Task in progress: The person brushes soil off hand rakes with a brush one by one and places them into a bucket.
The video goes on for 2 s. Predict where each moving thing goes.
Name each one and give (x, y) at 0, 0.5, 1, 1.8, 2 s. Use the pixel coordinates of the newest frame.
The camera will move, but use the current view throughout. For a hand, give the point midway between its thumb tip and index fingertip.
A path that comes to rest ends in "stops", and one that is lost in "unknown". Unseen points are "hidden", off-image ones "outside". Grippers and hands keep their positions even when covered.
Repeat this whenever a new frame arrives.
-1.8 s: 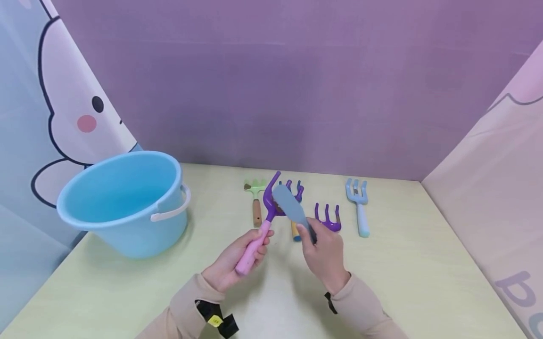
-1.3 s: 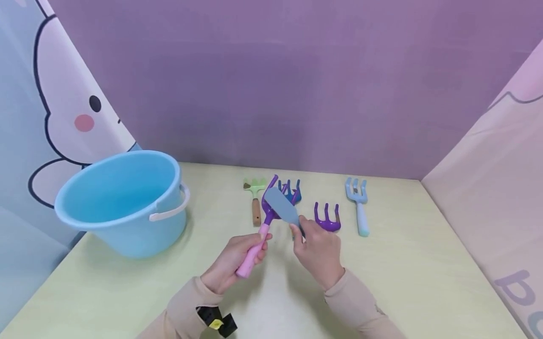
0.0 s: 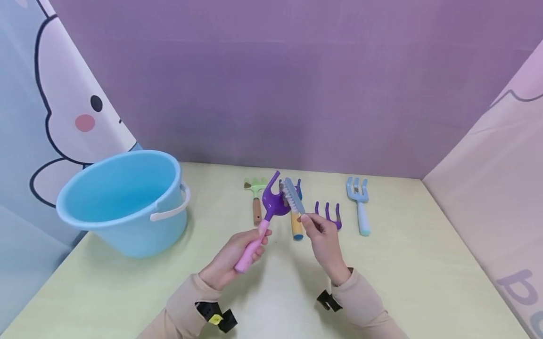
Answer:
purple hand rake with pink handle: (266, 221) (272, 229) (271, 229) (253, 225) (246, 224)
blue-gray cleaning brush: (298, 204) (294, 209) (297, 207) (325, 203) (332, 205)
left hand: (266, 232) (273, 240) (271, 241) (250, 239) (242, 238)
right hand: (298, 219) (301, 221) (301, 219) (323, 216) (330, 218)

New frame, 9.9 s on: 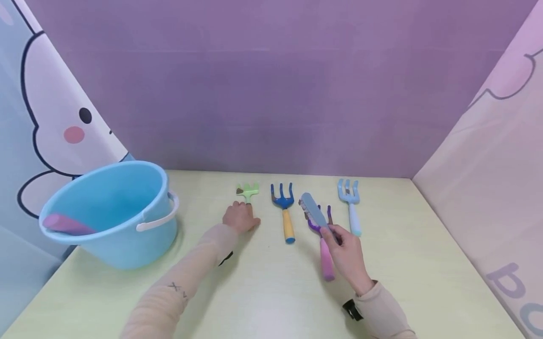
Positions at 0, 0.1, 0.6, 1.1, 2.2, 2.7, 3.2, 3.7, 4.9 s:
blue-gray cleaning brush: (319, 218) (320, 218) (319, 219) (318, 220) (312, 221) (314, 219) (301, 217) stops
green hand rake with wooden handle: (248, 201) (248, 201) (251, 201) (250, 202) (253, 207) (261, 215) (270, 224) (276, 228) (272, 229)
left hand: (251, 218) (251, 217) (247, 213) (245, 208) (246, 214) (252, 222) (261, 230) (268, 234) (264, 235)

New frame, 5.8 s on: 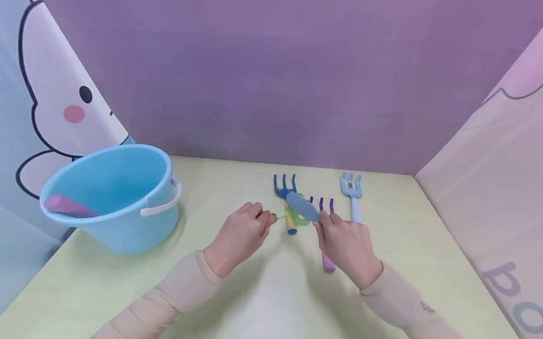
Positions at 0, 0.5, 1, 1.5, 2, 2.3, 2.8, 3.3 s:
blue-gray cleaning brush: (309, 211) (319, 210) (313, 211) (312, 220) (316, 222) (317, 220) (315, 213) (321, 198)
green hand rake with wooden handle: (278, 216) (271, 222) (276, 224) (283, 235) (284, 237) (281, 235) (271, 228) (266, 217)
left hand: (267, 224) (260, 227) (263, 230) (271, 237) (272, 239) (269, 238) (260, 234) (257, 225)
right hand: (319, 223) (334, 226) (330, 220) (334, 232) (341, 233) (344, 233) (334, 223) (326, 215)

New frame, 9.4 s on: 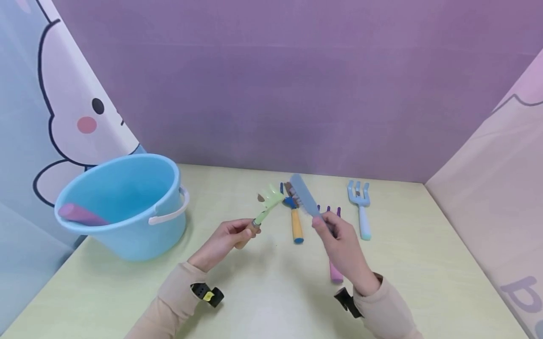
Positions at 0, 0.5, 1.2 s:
blue-gray cleaning brush: (310, 203) (293, 217) (295, 205)
green hand rake with wooden handle: (258, 220) (262, 230) (269, 240)
left hand: (256, 228) (258, 234) (262, 242)
right hand: (312, 225) (296, 237) (298, 224)

